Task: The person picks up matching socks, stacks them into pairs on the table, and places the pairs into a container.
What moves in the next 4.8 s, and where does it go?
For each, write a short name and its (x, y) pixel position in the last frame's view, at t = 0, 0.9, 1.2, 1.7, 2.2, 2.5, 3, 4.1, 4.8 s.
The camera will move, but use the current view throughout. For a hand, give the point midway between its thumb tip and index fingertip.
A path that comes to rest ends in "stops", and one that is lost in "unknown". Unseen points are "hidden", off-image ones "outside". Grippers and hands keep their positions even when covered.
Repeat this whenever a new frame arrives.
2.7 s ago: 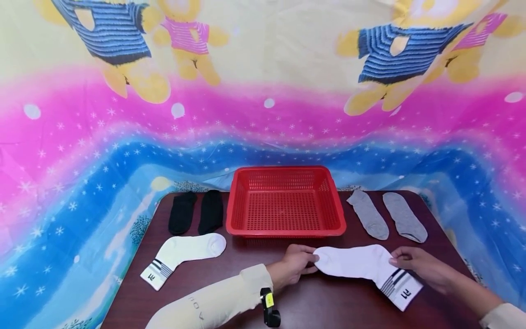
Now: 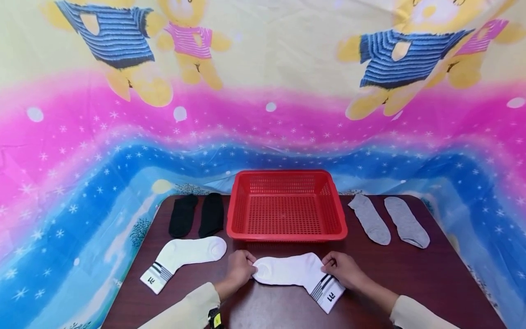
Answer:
left hand: (258, 269) (257, 267) (262, 267) (268, 279) (263, 285) (264, 283) (263, 282) (262, 274) (261, 276)
right hand: (326, 269) (326, 270) (323, 269) (326, 295) (325, 302) (324, 303) (328, 301) (336, 287) (341, 275)

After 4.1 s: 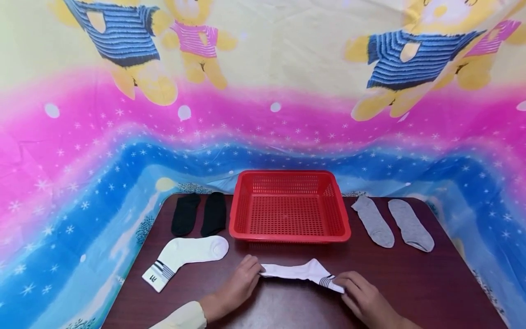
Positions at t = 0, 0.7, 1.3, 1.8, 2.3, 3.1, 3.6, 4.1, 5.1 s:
white sock with black stripes: (302, 271) (302, 284) (304, 287) (303, 285) (303, 282) (301, 280) (301, 279) (299, 275) (298, 274)
left hand: (264, 275) (264, 277) (263, 274) (266, 269) (267, 264) (262, 263) (262, 263) (260, 260) (241, 258)
right hand: (339, 289) (344, 278) (342, 268) (337, 265) (336, 262) (332, 257) (331, 257) (331, 253) (323, 263)

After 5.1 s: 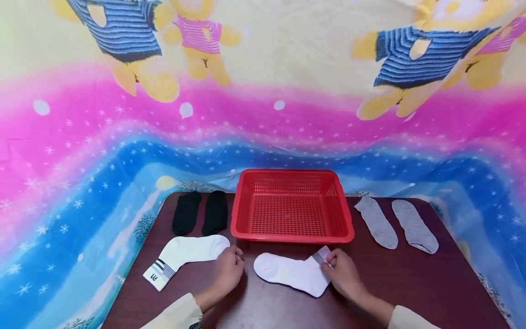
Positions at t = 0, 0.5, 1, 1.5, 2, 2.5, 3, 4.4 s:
white sock with black stripes: (185, 250) (185, 250) (185, 250) (187, 250) (186, 252) (187, 254) (198, 260) (279, 299)
left hand: (243, 258) (188, 247) (166, 249) (166, 252) (168, 254) (170, 255) (180, 259) (255, 294)
right hand: (326, 264) (260, 276) (236, 261) (226, 253) (225, 251) (225, 250) (235, 263) (327, 304)

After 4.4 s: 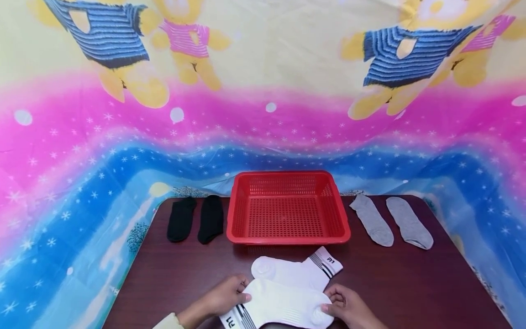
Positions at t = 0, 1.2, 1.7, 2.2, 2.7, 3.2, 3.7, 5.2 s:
white sock with black stripes: (277, 302) (282, 309) (281, 308) (281, 308) (280, 308) (281, 309) (282, 309) (293, 299)
right hand: (325, 305) (331, 310) (330, 308) (330, 309) (330, 309) (330, 308) (330, 309) (311, 295)

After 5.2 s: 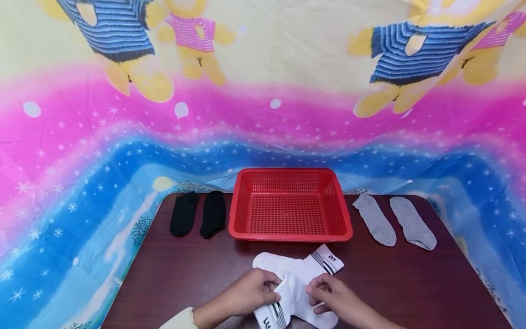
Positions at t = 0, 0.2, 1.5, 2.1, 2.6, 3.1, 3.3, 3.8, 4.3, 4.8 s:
white sock with black stripes: (293, 296) (295, 300) (354, 300) (341, 304) (324, 300) (314, 309) stops
left hand: (286, 298) (296, 299) (300, 282) (315, 293) (287, 290) (278, 302) (276, 303) (279, 302) outside outside
right hand: (312, 292) (309, 289) (359, 287) (362, 294) (351, 291) (340, 304) stops

